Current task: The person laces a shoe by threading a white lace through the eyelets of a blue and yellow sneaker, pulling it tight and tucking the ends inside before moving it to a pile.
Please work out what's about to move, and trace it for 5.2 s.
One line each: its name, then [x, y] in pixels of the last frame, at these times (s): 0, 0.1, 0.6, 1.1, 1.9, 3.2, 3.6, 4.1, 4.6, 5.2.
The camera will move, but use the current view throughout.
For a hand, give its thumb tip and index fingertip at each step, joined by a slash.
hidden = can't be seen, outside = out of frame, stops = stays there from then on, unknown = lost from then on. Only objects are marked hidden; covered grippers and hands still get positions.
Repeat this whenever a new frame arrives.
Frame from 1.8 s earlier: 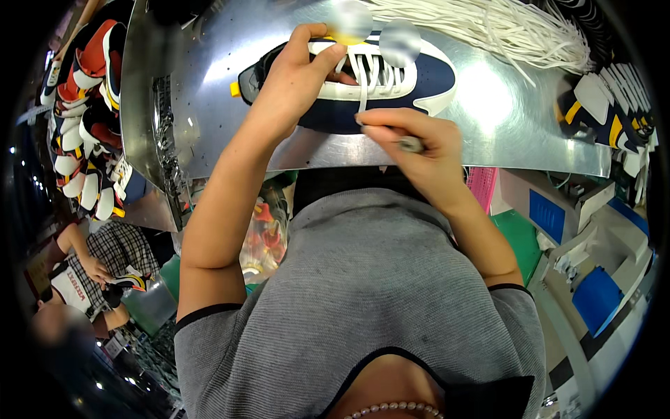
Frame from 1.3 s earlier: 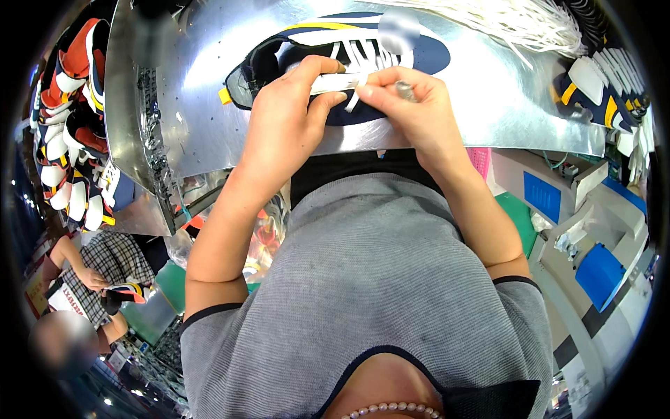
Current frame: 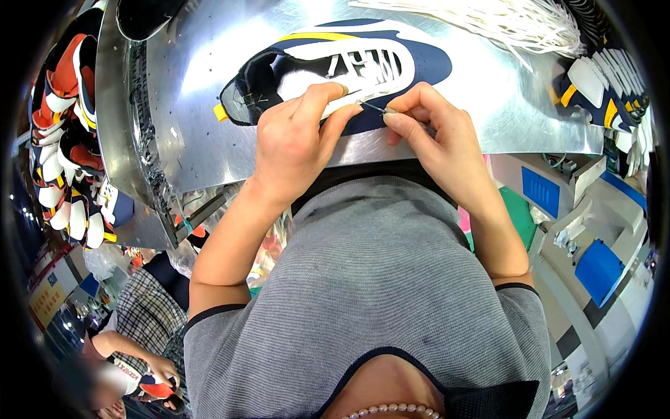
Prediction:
navy, white and yellow sneaker upper: [337, 75] [334, 74] [322, 73] [340, 90] [340, 100] [138, 20] [150, 11] stops
white shoelace: [364, 68] [360, 66] [340, 60] [371, 86] [375, 95] [135, 23] [148, 1] stops
lacing awl with wrapped handle: [392, 113] [384, 112] [360, 110] [454, 72] [409, 60] [412, 59] outside outside outside [400, 65]
navy, white and yellow sneaker upper: hidden hidden hidden hidden hidden hidden hidden [221, 40] [306, 64] [319, 71]
white shoelace: hidden hidden hidden hidden hidden hidden hidden outside [563, 250] [376, 102]
left hand: [357, 109]/[341, 94] [353, 110]/[339, 93] [342, 123]/[338, 105] [346, 127]/[339, 101] [344, 126]/[339, 100] outside outside [236, 69]/[206, 26] [286, 60]/[269, 48] [329, 38]/[352, 53]
right hand: [388, 116]/[395, 117] [385, 115]/[392, 116] [362, 108]/[370, 116] [428, 81]/[432, 70] [394, 70]/[399, 62] [404, 56]/[405, 56] outside outside unknown

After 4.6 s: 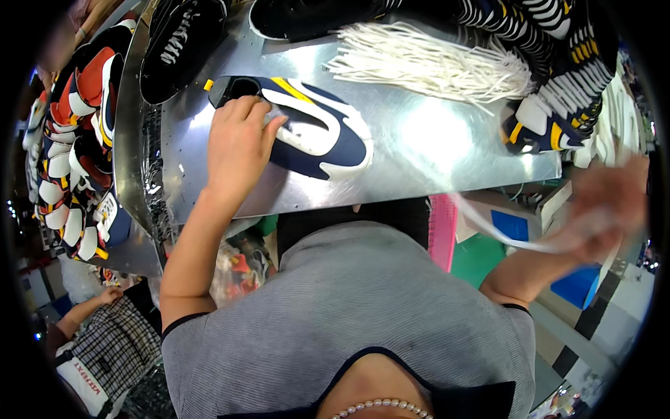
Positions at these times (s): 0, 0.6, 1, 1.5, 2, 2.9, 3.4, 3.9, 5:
lacing awl with wrapped handle: [387, 66] [365, 128] [368, 130] [365, 138] hidden hidden [400, 234] [354, 116] [352, 146]
navy, white and yellow sneaker upper: [298, 126] [308, 129] [311, 121] [319, 131] [305, 152] [291, 129] [220, 93] [302, 144] [313, 135]
white shoelace: [487, 228] [347, 156] [351, 155] [350, 161] [344, 178] [332, 141] [366, 156] [335, 131] [348, 110]
left hand: [284, 122]/[273, 111] [316, 107]/[331, 119] [334, 117]/[335, 123] [337, 131]/[343, 138] [333, 161]/[337, 153] [308, 153]/[300, 135] [250, 56]/[244, 33] [305, 156]/[303, 136] [328, 151]/[325, 131]
right hand: [563, 155]/[557, 134] [342, 125]/[337, 131] [344, 134]/[342, 138] [371, 141]/[371, 136] [347, 146]/[351, 133] [364, 125]/[365, 122] [391, 239]/[393, 232] [332, 122]/[330, 110] [346, 149]/[356, 141]

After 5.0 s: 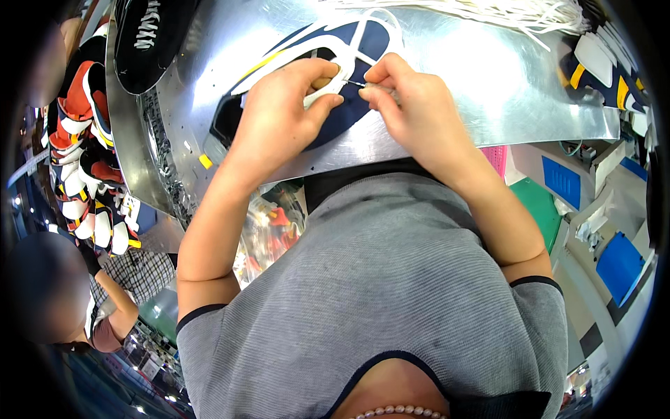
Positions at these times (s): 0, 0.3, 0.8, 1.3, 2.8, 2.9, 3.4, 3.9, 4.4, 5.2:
lacing awl with wrapped handle: [371, 88] [387, 70] [420, 39] [425, 44] [438, 29] [445, 25] [373, 38] [363, 55] [359, 67] hidden
navy, white and yellow sneaker upper: [309, 84] [302, 95] [267, 92] [289, 78] [278, 82] [278, 82] [296, 77] [302, 81] [302, 82] [302, 87]
white shoelace: [358, 42] [358, 58] [376, 132] [359, 125] [327, 99] [329, 96] [352, 75] [353, 93] [352, 94] [350, 84]
left hand: [340, 98]/[332, 73] [330, 107]/[331, 84] [305, 104]/[311, 101] [317, 74]/[319, 73] [233, 70]/[230, 55] [249, 63]/[246, 50] [279, 60]/[280, 74] [326, 58]/[320, 62] [322, 69]/[317, 66] [323, 70]/[317, 55]
right hand: [364, 92]/[376, 81] [362, 107]/[374, 87] [370, 62]/[398, 35] [385, 53]/[402, 47] [400, 28]/[418, 12] [398, 30]/[411, 14] [339, 50]/[341, 31] [333, 71]/[348, 33] [357, 63]/[363, 61] [337, 40]/[334, 29]

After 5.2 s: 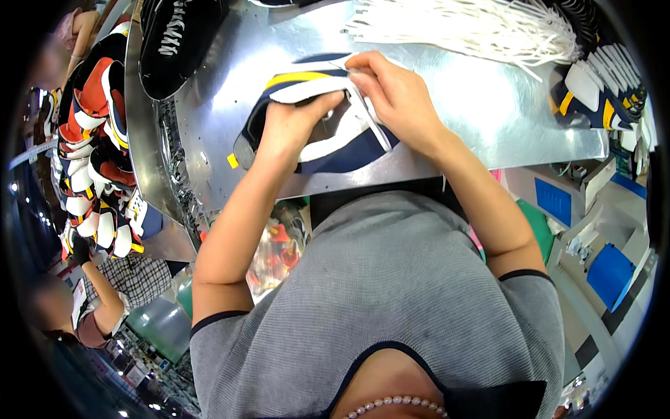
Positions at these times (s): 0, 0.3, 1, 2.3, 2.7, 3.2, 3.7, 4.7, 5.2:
lacing awl with wrapped handle: hidden hidden [380, 121] [364, 132] [361, 135] [377, 84] [376, 107] [365, 117] [383, 114]
navy, white and yellow sneaker upper: [322, 113] [335, 115] [329, 111] [322, 130] [325, 128] [338, 143] [344, 152] [342, 134] [345, 129]
white shoelace: [364, 113] [357, 97] [360, 102] [356, 146] [370, 158] [364, 142] [378, 162] [373, 146] [381, 139]
left hand: [342, 99]/[335, 85] [253, 139]/[271, 126] [339, 128]/[325, 122] [346, 159]/[337, 158] [349, 165]/[341, 167] [354, 168]/[324, 117] [364, 137]/[333, 107] [356, 130]/[333, 98] [355, 125]/[324, 91]
right hand: [357, 74]/[354, 63] [356, 63]/[361, 55] [380, 126]/[376, 108] [359, 140]/[346, 127] [360, 148]/[343, 135] [360, 94]/[356, 78] [357, 121]/[355, 104] [365, 122]/[373, 112] [385, 121]/[391, 107]

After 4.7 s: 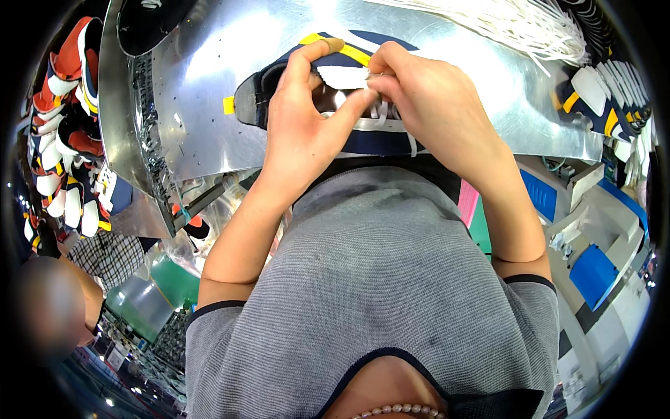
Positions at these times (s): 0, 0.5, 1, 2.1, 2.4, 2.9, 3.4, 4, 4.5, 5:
lacing awl with wrapped handle: [373, 76] [394, 75] hidden [418, 158] [418, 89] [409, 56] [417, 84] hidden hidden hidden
navy, white and yellow sneaker upper: [340, 94] [344, 89] [342, 87] [338, 38] [342, 34] [343, 61] [348, 59] [344, 67] [324, 78] [337, 78]
white shoelace: [379, 110] [388, 103] [370, 98] [368, 38] [385, 49] [381, 55] [390, 50] [373, 61] [355, 103] [416, 76]
left hand: [357, 91]/[334, 53] [357, 86]/[324, 45] [344, 88]/[329, 51] [352, 65]/[343, 52] [362, 80]/[359, 65] [361, 91]/[360, 63] [373, 81]/[355, 69] [372, 104]/[363, 94] [340, 110]/[341, 105] [353, 119]/[350, 108]
right hand: [372, 81]/[382, 72] [396, 83]/[404, 69] [378, 78]/[386, 64] [419, 154]/[414, 145] [385, 108]/[388, 119] [391, 59]/[390, 44] [413, 88]/[420, 70] [387, 96]/[396, 89] [371, 87]/[365, 71] unknown

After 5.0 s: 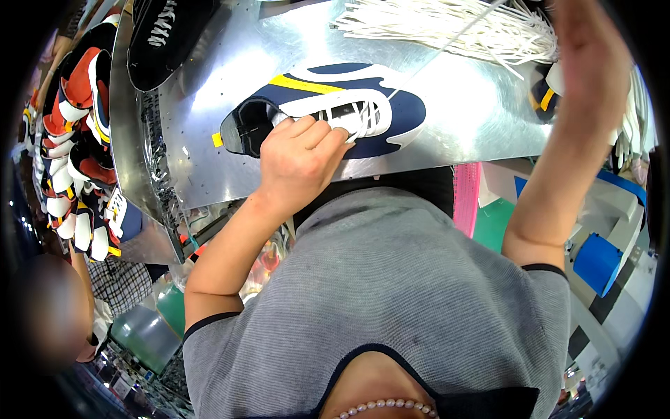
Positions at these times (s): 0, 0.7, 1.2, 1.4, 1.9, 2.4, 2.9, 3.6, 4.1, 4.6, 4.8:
lacing awl with wrapped handle: hidden [361, 69] [367, 102] [371, 98] [380, 88] [356, 110] [380, 151] [366, 113] [362, 135] [414, 88] [388, 60]
white shoelace: [382, 103] [351, 113] [350, 117] [345, 119] [348, 104] [338, 99] [351, 97] [340, 97] [350, 96] [349, 104] [359, 99]
left hand: [341, 146]/[337, 136] [338, 98]/[311, 80] [337, 108]/[313, 80] [331, 110]/[323, 79] [325, 97]/[289, 59] [337, 112]/[325, 78] [325, 94]/[310, 71] [334, 134]/[319, 120] [334, 132]/[319, 118] [331, 143]/[320, 116] [335, 145]/[327, 117]
right hand: outside [335, 85]/[337, 84] [365, 106]/[371, 98] [352, 110]/[356, 93] [366, 90]/[369, 79] [351, 111]/[339, 98] [362, 153]/[353, 136] [335, 117]/[341, 119] [361, 136]/[371, 135] [393, 97]/[398, 90] [370, 60]/[372, 55]

